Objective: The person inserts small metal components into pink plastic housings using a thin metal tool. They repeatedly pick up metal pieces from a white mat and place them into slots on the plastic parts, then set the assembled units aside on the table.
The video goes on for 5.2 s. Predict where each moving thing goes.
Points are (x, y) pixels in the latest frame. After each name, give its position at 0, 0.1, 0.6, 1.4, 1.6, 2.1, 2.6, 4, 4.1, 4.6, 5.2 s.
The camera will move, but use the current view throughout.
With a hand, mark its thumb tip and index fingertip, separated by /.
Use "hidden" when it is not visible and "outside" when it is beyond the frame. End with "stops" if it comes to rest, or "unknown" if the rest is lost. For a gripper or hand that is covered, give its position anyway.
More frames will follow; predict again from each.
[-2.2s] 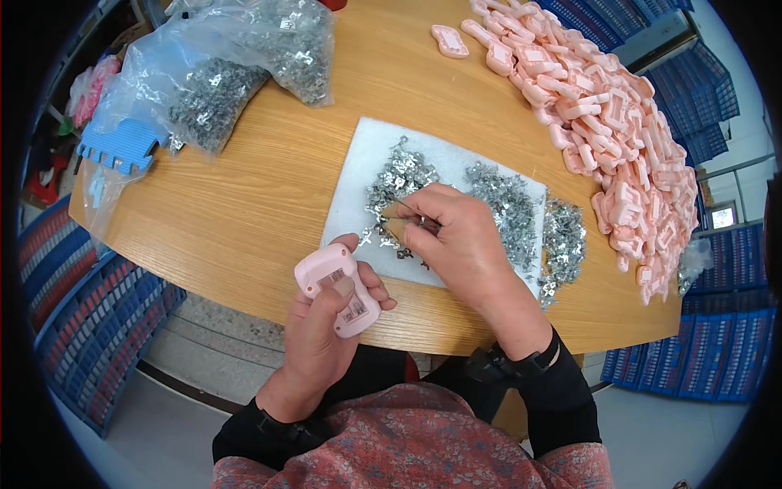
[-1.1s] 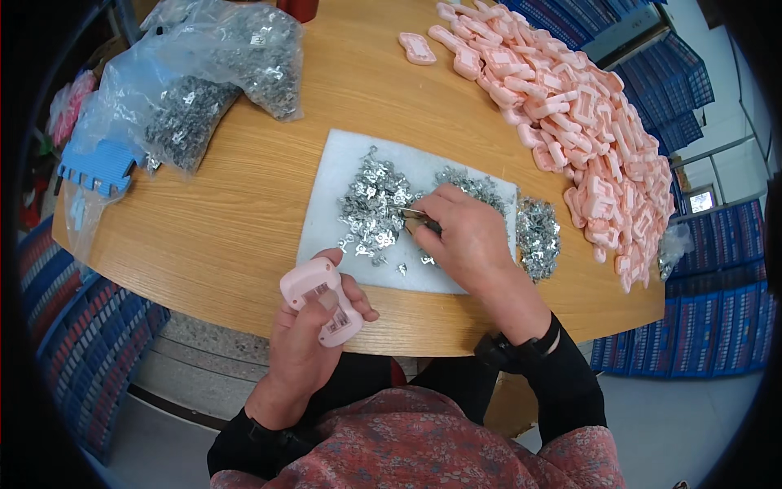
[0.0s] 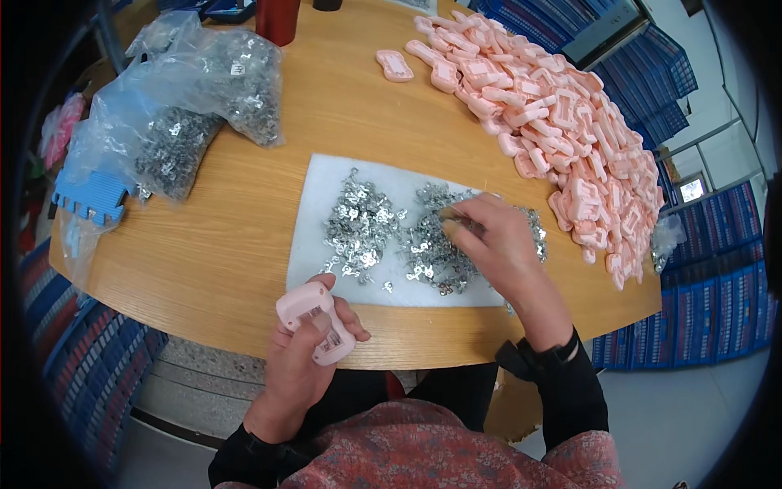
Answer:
thin metal tool: (462, 220) (419, 196) (361, 162) (371, 165) (385, 164) (417, 166) (538, 222) (475, 198) (526, 219) (425, 223) (392, 220)
left hand: (320, 317)/(329, 277) (323, 317)/(330, 277) (330, 320)/(337, 279) (332, 322)/(341, 280) (333, 322)/(339, 281) (328, 321)/(336, 278) (337, 322)/(346, 281) (330, 323)/(337, 281) (330, 322)/(339, 280) (326, 321)/(336, 279) (324, 323)/(335, 281)
right hand: (451, 229)/(452, 215) (413, 209)/(413, 197) (363, 187)/(368, 180) (363, 192)/(360, 188) (370, 196)/(363, 192) (398, 195)/(392, 197) (526, 241)/(525, 228) (466, 208)/(468, 199) (519, 230)/(519, 218) (426, 235)/(423, 219) (394, 235)/(394, 223)

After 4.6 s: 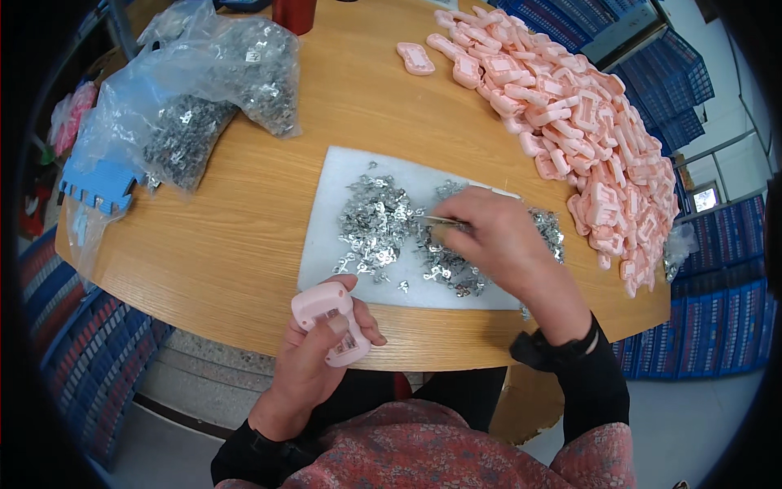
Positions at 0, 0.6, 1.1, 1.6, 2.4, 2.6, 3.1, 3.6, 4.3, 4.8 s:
thin metal tool: (445, 221) (411, 218) (470, 221) (560, 260) (437, 192) (455, 195) (438, 214) (472, 204) (432, 263) (376, 231)
right hand: (446, 234)/(443, 217) (413, 232)/(413, 221) (453, 243)/(456, 249) (540, 262)/(543, 268) (441, 210)/(442, 200) (446, 214)/(446, 204) (433, 232)/(434, 221) (473, 222)/(475, 213) (427, 274)/(425, 260) (395, 248)/(385, 229)

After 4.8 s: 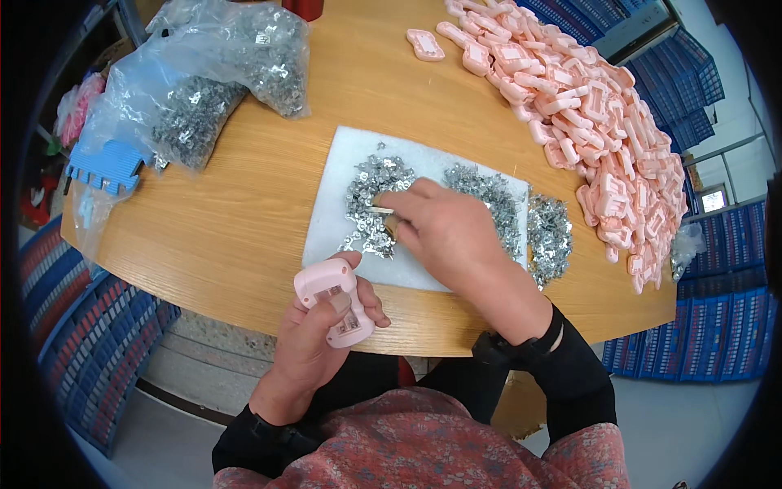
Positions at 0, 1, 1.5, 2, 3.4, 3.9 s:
pink plastic housing: (334, 301) (342, 302) (412, 298) (427, 329) (347, 315) (343, 328)
thin metal tool: (385, 211) (451, 204) (489, 271) (503, 311) (410, 251) (350, 242)
left hand: (342, 297)/(355, 253) (355, 296)/(365, 258) (445, 311)/(440, 269) (412, 283)/(458, 290) (311, 274)/(367, 263) (303, 289)/(360, 276)
right hand: (404, 228)/(394, 209) (437, 230)/(441, 226) (462, 295)/(453, 298) (483, 318)/(478, 315) (418, 260)/(420, 248) (361, 252)/(359, 239)

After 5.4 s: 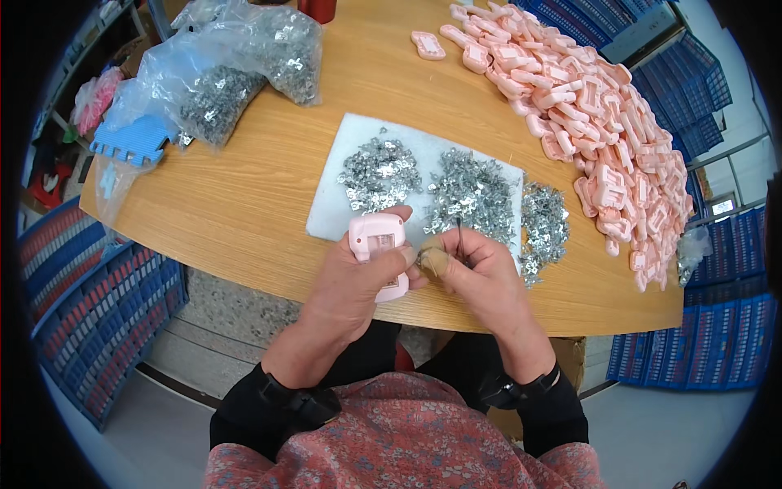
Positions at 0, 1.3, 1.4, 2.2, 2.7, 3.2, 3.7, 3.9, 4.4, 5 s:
pink plastic housing: (380, 253) (381, 268) (382, 268) (391, 265) (393, 258) (397, 253) (396, 256) (399, 255) (414, 254) (415, 253)
thin metal tool: (461, 241) (440, 247) (437, 244) hidden hidden (417, 255) (413, 257) (414, 258) (466, 255) (435, 263)
left hand: (412, 251)/(404, 215) (356, 225)/(405, 226) (355, 225)/(405, 225) (358, 231)/(391, 212) (362, 222)/(396, 209) (369, 216)/(405, 203) (368, 215)/(404, 202) (388, 223)/(401, 201) (437, 278)/(403, 195) (421, 266)/(414, 214)
right hand: (430, 262)/(427, 260) (443, 257)/(450, 247) (441, 254)/(449, 244) (421, 282)/(414, 247) (418, 274)/(410, 243) (431, 278)/(432, 233) (427, 278)/(432, 234) (426, 277)/(430, 238) (468, 271)/(469, 249) (445, 280)/(446, 262)

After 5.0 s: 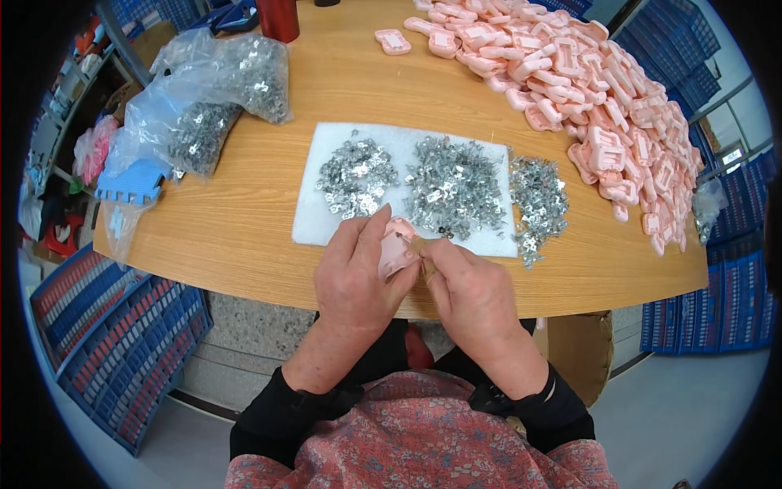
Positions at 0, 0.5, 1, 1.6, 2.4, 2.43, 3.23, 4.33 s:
pink plastic housing: (396, 246) (399, 246) (403, 239) (375, 236) (341, 254) (342, 254) (372, 257) (392, 281)
thin metal tool: (417, 253) (418, 250) (392, 257) (459, 235) (432, 225) (430, 227) (426, 241) (406, 253)
small metal contact piece: hidden hidden hidden hidden (406, 226) (402, 230) (404, 262) hidden
left hand: (407, 259)/(387, 207) (406, 256)/(389, 206) (406, 254)/(387, 206) (363, 211)/(383, 195) (338, 233)/(364, 210) (343, 236)/(367, 212) (400, 261)/(404, 226) (369, 233)/(418, 230)
right hand: (430, 269)/(427, 250) (430, 267)/(429, 252) (424, 279)/(420, 263) (460, 248)/(460, 224) (420, 241)/(421, 223) (419, 247)/(419, 226) (421, 264)/(411, 258) (412, 265)/(412, 249)

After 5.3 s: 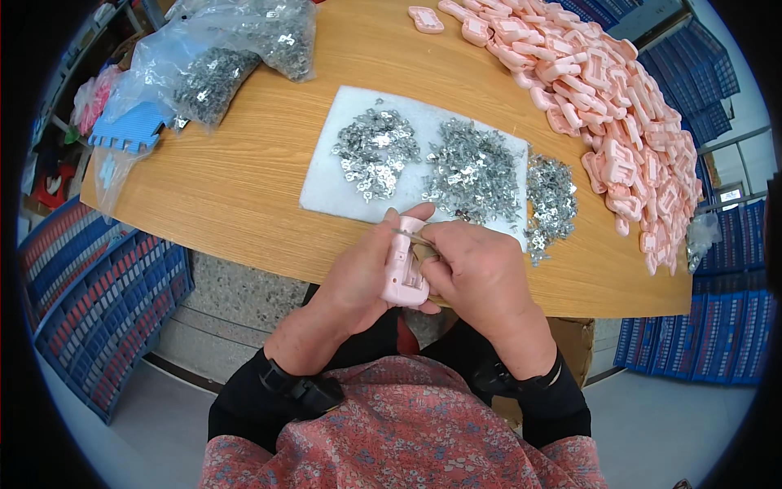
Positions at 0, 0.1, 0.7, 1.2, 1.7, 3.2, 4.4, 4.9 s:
pink plastic housing: (404, 263) (404, 264) (407, 265) (410, 264) (410, 276) (383, 275) (385, 252) (396, 259)
thin metal tool: (418, 240) (412, 241) (437, 228) (465, 216) (472, 238) (459, 228) (455, 239) (469, 246)
left hand: (389, 212)/(433, 213) (391, 215)/(433, 215) (394, 213)/(438, 225) (394, 212)/(437, 226) (394, 218)/(437, 215) (387, 244)/(434, 247) (412, 252)/(410, 209) (370, 203)/(428, 213)
right hand: (428, 257)/(430, 241) (427, 255)/(428, 239) (434, 250)/(435, 234) (442, 232)/(449, 217) (436, 246)/(429, 244) (428, 247)/(427, 243) (436, 258)/(437, 245) (443, 250)/(443, 242)

